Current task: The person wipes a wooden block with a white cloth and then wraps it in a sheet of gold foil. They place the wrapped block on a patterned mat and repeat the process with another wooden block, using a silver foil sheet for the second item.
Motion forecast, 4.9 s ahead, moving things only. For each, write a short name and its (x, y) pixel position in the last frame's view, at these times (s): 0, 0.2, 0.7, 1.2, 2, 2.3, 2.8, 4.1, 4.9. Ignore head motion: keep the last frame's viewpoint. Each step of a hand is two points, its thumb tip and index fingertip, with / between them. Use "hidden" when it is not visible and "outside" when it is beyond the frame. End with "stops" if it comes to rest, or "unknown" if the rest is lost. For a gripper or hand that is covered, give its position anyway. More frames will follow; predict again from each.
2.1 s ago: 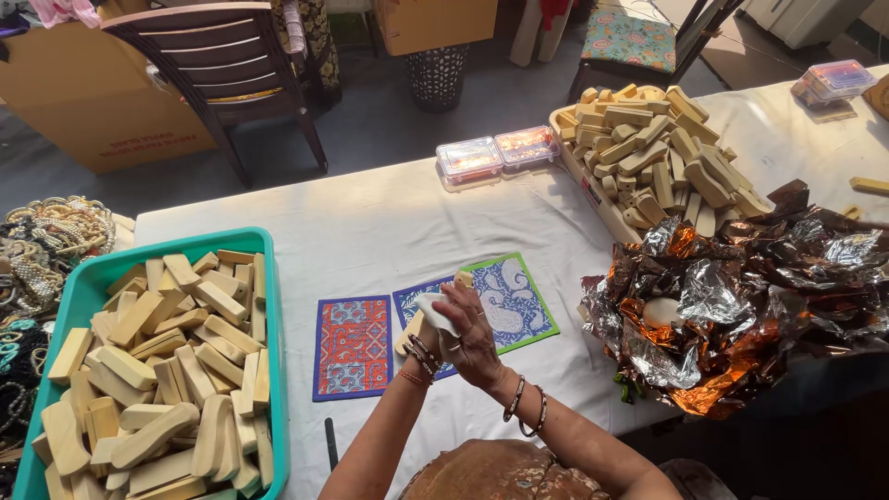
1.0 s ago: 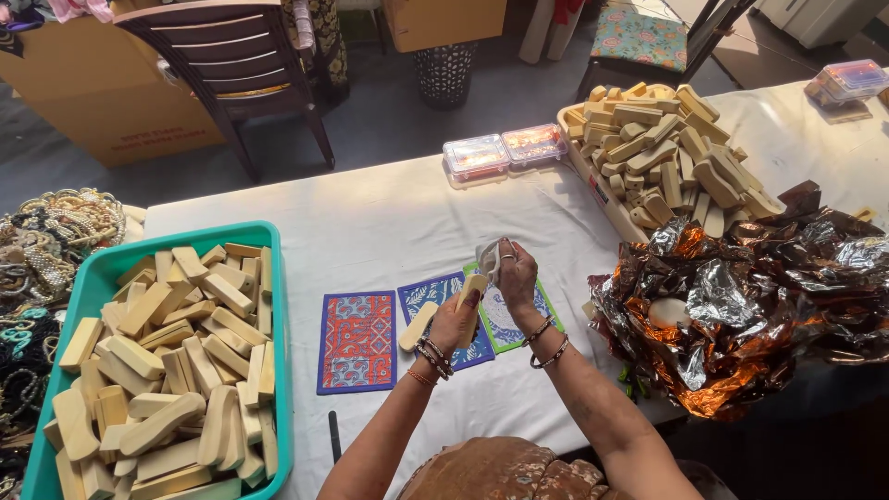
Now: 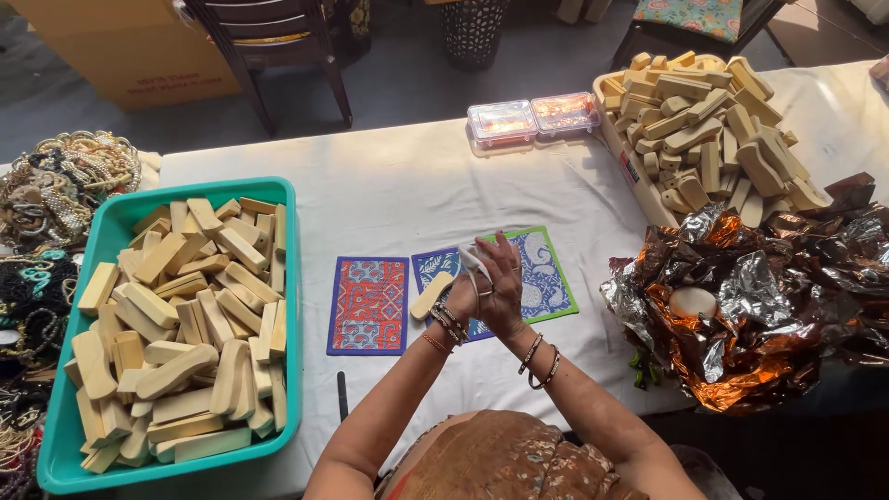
white cloth: (469, 261) (501, 230) (471, 240) (460, 286) (493, 259) (522, 236) (508, 249) (508, 265) (535, 273)
wooden block: (491, 279) (491, 284) (475, 273) (488, 258) (495, 267) (498, 270) (491, 294) (497, 307) (474, 299)
left hand: (487, 264)/(492, 262) (487, 263)/(498, 285) (479, 258)/(490, 255) (468, 264)/(489, 259) (497, 278)/(510, 283) (497, 271)/(504, 286) (487, 277)/(502, 282) (494, 290)/(506, 301) (478, 319)/(470, 292)
right hand: (472, 274)/(468, 257) (509, 224)/(501, 225) (472, 245)/(468, 230) (464, 289)/(458, 272) (493, 263)/(493, 248) (534, 220)/(524, 228) (509, 247)/(505, 245) (509, 265)/(505, 269) (498, 279)/(502, 268)

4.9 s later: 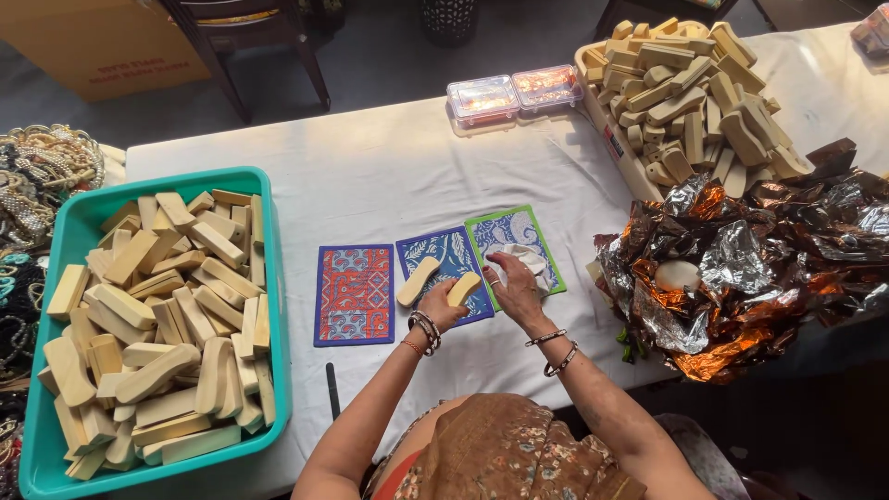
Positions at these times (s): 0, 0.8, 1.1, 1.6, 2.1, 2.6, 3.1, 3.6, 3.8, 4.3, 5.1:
wooden block: (463, 289) (480, 277) (468, 262) (471, 265) (470, 247) (455, 249) (452, 299) (457, 287) (458, 289) (466, 285) (466, 285)
wooden block: (418, 281) (437, 263) (456, 260) (457, 258) (456, 257) (440, 250) (452, 290) (457, 275) stops
left hand: (467, 309)/(459, 282) (442, 274)/(441, 271) (452, 257)/(463, 250) (455, 257)/(466, 249) (446, 251)/(462, 243) (461, 261)/(451, 251) (447, 306)/(447, 277) (443, 298)/(443, 268) (443, 302)/(444, 271) (440, 312)/(412, 267) (524, 310)/(528, 300)
right hand: (485, 269)/(489, 257) (482, 292)/(488, 277) (475, 265)/(465, 259) (468, 272)/(484, 228) (474, 273)/(478, 254) (478, 288)/(469, 275) (463, 304)/(455, 276) (478, 289)/(467, 263) (475, 292)/(468, 263) (516, 301)/(516, 286) (536, 310)/(516, 294)

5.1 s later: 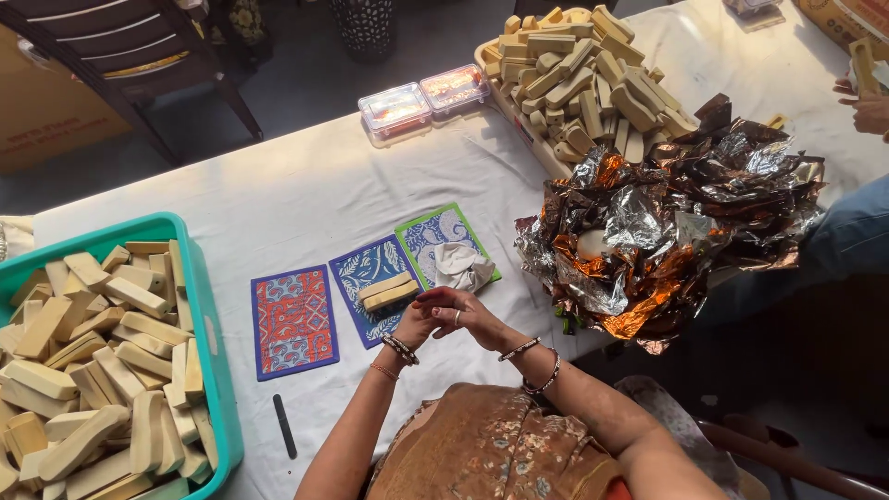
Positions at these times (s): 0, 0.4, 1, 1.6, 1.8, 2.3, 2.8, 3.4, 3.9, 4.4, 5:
white cloth: (456, 267) (456, 267) (456, 267) (456, 267) (456, 267) (456, 267) (456, 267) (456, 267) (456, 267) (456, 267) (474, 268)
gold and silver foil sheet: hidden hidden (590, 256) (587, 257) (576, 249) (493, 224) (417, 265) (347, 277) (404, 257) (384, 272) (371, 287)
left hand: (447, 314)/(450, 304) (493, 295)/(496, 292) (591, 257)/(591, 250) (575, 257)/(577, 253) (558, 252)/(558, 249) (484, 248)/(480, 250) (416, 284)/(401, 285) (374, 304)/(366, 305) (408, 307)/(396, 300) (354, 273)/(364, 274) (378, 297)/(377, 308)
right hand: (435, 311)/(418, 299) (612, 234)/(612, 232) (606, 259)/(615, 226) (598, 249)/(620, 226) (595, 251)/(621, 229) (599, 256)/(621, 234) (484, 274)/(487, 248) (417, 281)/(417, 270) (432, 250)/(423, 248) (429, 276)/(424, 263) (465, 297)/(453, 272)

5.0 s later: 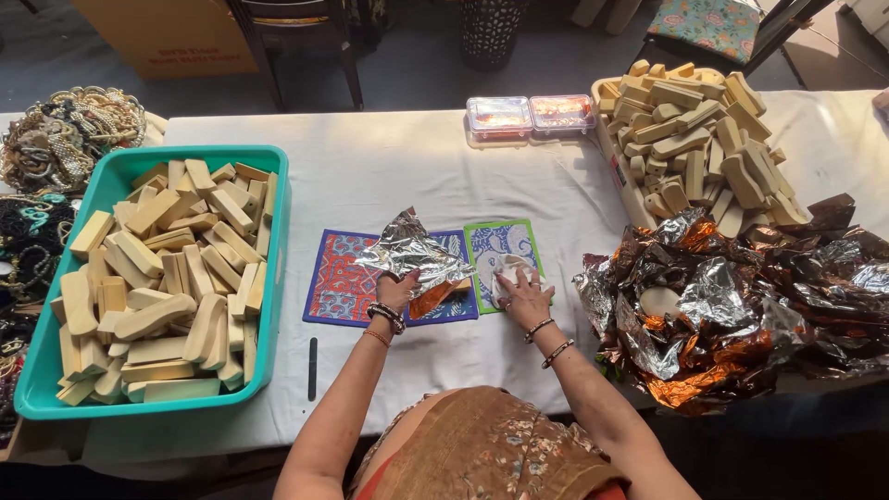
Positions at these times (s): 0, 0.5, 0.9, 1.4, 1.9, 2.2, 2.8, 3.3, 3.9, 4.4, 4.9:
white cloth: (518, 276) (554, 275) stops
wooden block: (446, 284) (446, 284) (446, 284) (446, 284) (446, 284) (429, 285) (461, 235) (453, 276) (447, 236) (446, 277) (446, 279)
wooden block: (445, 273) (445, 273) (445, 273) (445, 273) (435, 274) (429, 275) (471, 231) (458, 266) (455, 231) (450, 267) (448, 269)
gold and silver foil sheet: (415, 260) (419, 262) (441, 248) (429, 234) (428, 238) (397, 241) (449, 265) (431, 249) (424, 260) (431, 266) (432, 259)
left hand: (418, 271)/(413, 281) (420, 270)/(420, 263) (442, 271)/(449, 264) (422, 269)/(421, 254) (413, 272)/(408, 255) (393, 272)/(379, 257) (443, 298)/(444, 279) (408, 287)/(412, 265) (454, 311)/(448, 286) (444, 342)/(438, 325) (445, 305)/(439, 300)
right hand: (500, 300)/(498, 273) (548, 279)/(555, 272) (462, 261)/(461, 259) (459, 251)/(462, 249) (456, 240)/(452, 244) (432, 283)/(442, 260) (463, 250)/(475, 234) (459, 289)/(473, 271) (450, 252)/(455, 242) (456, 294)/(466, 272) (460, 293)/(466, 267)

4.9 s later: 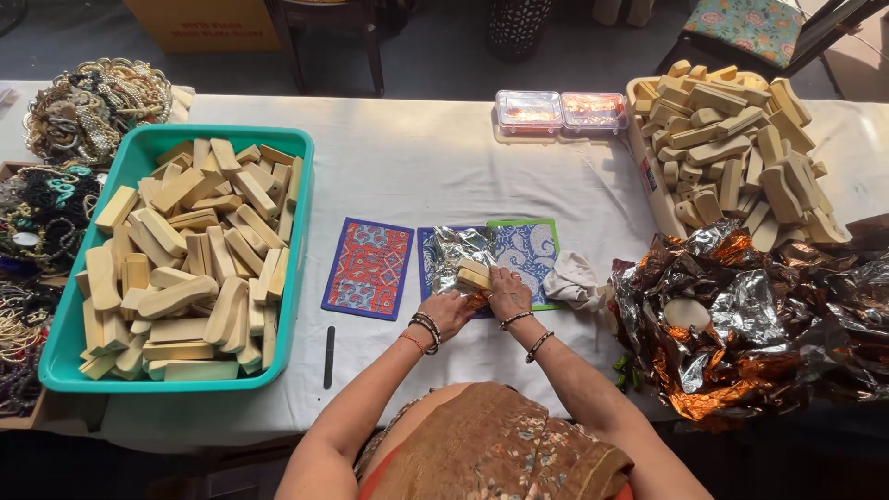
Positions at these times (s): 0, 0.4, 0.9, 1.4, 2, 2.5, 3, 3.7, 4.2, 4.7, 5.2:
wooden block: (472, 279) (450, 286) (461, 240) (505, 260) (472, 260) (451, 289) (453, 293) (462, 295) (462, 279) (472, 279) hidden
wooden block: (475, 269) (451, 276) (465, 231) (513, 253) (479, 249) (450, 277) (449, 280) (461, 283) (470, 277) (479, 272) hidden
left hand: (472, 306)/(465, 300) (483, 363)/(485, 321) (478, 360)/(484, 328) (478, 329)/(482, 300) (478, 310)/(489, 290) (451, 327)/(457, 308) (447, 313)/(449, 307) (443, 299)/(449, 291) (445, 268)/(444, 262) stops
right hand: (486, 294)/(492, 268) (474, 296)/(472, 271) (472, 255)/(483, 231) (509, 275)/(524, 261) (482, 276)/(493, 252) (469, 300)/(467, 273) (469, 303)/(465, 274) (475, 299)/(464, 271) (475, 277)/(469, 266) (495, 256)/(496, 252) (488, 274)/(493, 269)

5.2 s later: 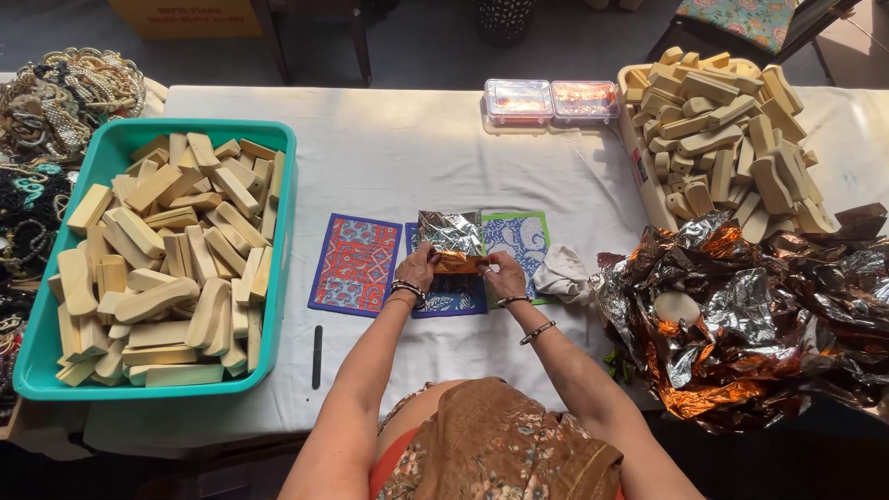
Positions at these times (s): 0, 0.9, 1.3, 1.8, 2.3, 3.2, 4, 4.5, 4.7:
gold and silver foil sheet: (453, 242) (447, 239) (448, 239) (451, 238) (448, 248) (452, 256) (449, 269) (452, 265) (453, 263)
left hand: (438, 255)/(432, 250) (439, 261)/(441, 258) (444, 273)/(443, 248) (432, 265)/(440, 239) (434, 273)/(433, 251) (438, 262)/(442, 253) (439, 268)/(437, 258) (439, 275)/(437, 252) (436, 281)/(437, 253)
right hand: (479, 266)/(484, 261) (469, 273)/(461, 257) (466, 269)/(461, 243) (472, 262)/(460, 237) (471, 270)/(467, 252) (465, 259)/(463, 246) (467, 264)/(460, 256) (470, 260)/(463, 251) (472, 260)/(466, 251)

